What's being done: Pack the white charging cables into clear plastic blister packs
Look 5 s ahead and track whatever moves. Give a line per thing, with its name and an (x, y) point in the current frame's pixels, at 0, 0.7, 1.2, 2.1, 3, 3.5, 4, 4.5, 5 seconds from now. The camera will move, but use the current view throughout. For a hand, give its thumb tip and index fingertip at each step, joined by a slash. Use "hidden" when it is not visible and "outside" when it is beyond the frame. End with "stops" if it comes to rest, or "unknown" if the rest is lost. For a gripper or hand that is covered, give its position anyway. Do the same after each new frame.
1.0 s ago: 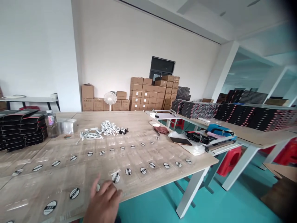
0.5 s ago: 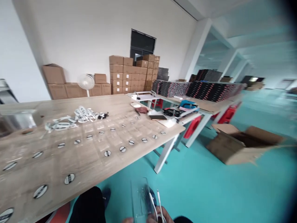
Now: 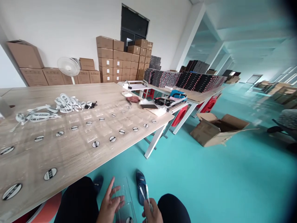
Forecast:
clear plastic blister pack: (124, 204) (123, 212) (124, 218) (119, 217) (122, 212) (120, 215) (117, 216) (120, 215) (117, 214)
coiled white charging cable: (148, 209) (128, 221) outside (121, 222) (124, 221) outside (120, 221) (120, 219) (118, 215)
left hand: (120, 191)/(115, 178) (123, 194)/(123, 198) (123, 205)/(121, 199) (121, 199)/(117, 202) (121, 197)/(121, 194) (124, 200)/(123, 199) (123, 194)/(120, 200) (114, 190)/(113, 194) (112, 191)/(109, 195)
right hand: (142, 195)/(143, 205) (124, 205)/(127, 214) (123, 211)/(124, 218) (122, 218)/(120, 222) (128, 202)/(126, 211) (128, 209)/(124, 217) (127, 214)/(123, 216) outside/(129, 215) (122, 221)/outside

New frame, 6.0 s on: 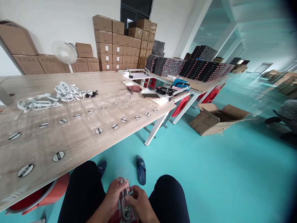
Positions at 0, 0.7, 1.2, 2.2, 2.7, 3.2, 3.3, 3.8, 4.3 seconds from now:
clear plastic blister pack: (125, 197) (131, 192) (130, 186) (134, 190) (128, 180) (133, 187) (135, 188) (131, 180) (131, 179)
coiled white charging cable: (126, 203) (132, 196) (130, 193) (135, 199) (131, 193) (137, 205) (137, 198) (133, 191) (133, 192)
left hand: (129, 179)/(126, 184) (132, 185)/(129, 168) (132, 182)/(130, 169) (137, 187)/(136, 185) (132, 181)/(132, 188) unknown
right hand: (126, 196)/(127, 195) (134, 204)/(130, 193) (138, 187)/(137, 181) (144, 182)/(143, 180) (138, 176)/(141, 191) (133, 193)/(133, 200) (137, 180)/(139, 180) (139, 168)/(137, 160) (138, 171)/(133, 162)

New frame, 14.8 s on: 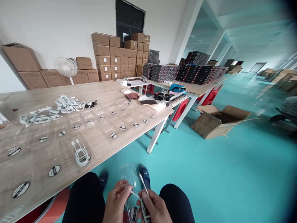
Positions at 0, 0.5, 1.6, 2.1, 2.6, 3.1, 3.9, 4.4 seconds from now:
clear plastic blister pack: (131, 194) (131, 197) (126, 197) (127, 196) (126, 195) (125, 192) (124, 195) (126, 197)
coiled white charging cable: (143, 203) (141, 207) (131, 207) (131, 205) (131, 197) (131, 200) (129, 199) (131, 203)
left hand: (129, 184)/(131, 188) (131, 188)/(127, 199) (126, 182)/(125, 190) (128, 183)/(124, 190) (129, 182)/(124, 185) (127, 182)/(125, 181) (122, 176)/(120, 180) (123, 176)/(121, 178)
right hand: (140, 188)/(138, 195) (133, 202)/(138, 207) (127, 198)/(131, 207) (127, 196)/(131, 205) (131, 194)/(130, 199) (131, 187)/(129, 196) (136, 203)/(133, 195) (138, 206)/(137, 193)

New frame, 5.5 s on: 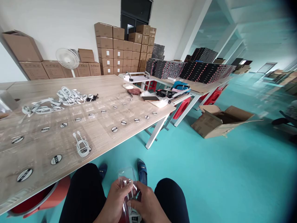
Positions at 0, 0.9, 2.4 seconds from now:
clear plastic blister pack: (130, 197) (124, 190) (102, 158)
coiled white charging cable: (133, 206) (126, 195) (104, 159)
left hand: (133, 180)/(131, 185) (129, 187)/(122, 171) (87, 172)/(76, 155)
right hand: (131, 203)/(130, 194) (128, 204)/(127, 192) (111, 155)/(110, 161)

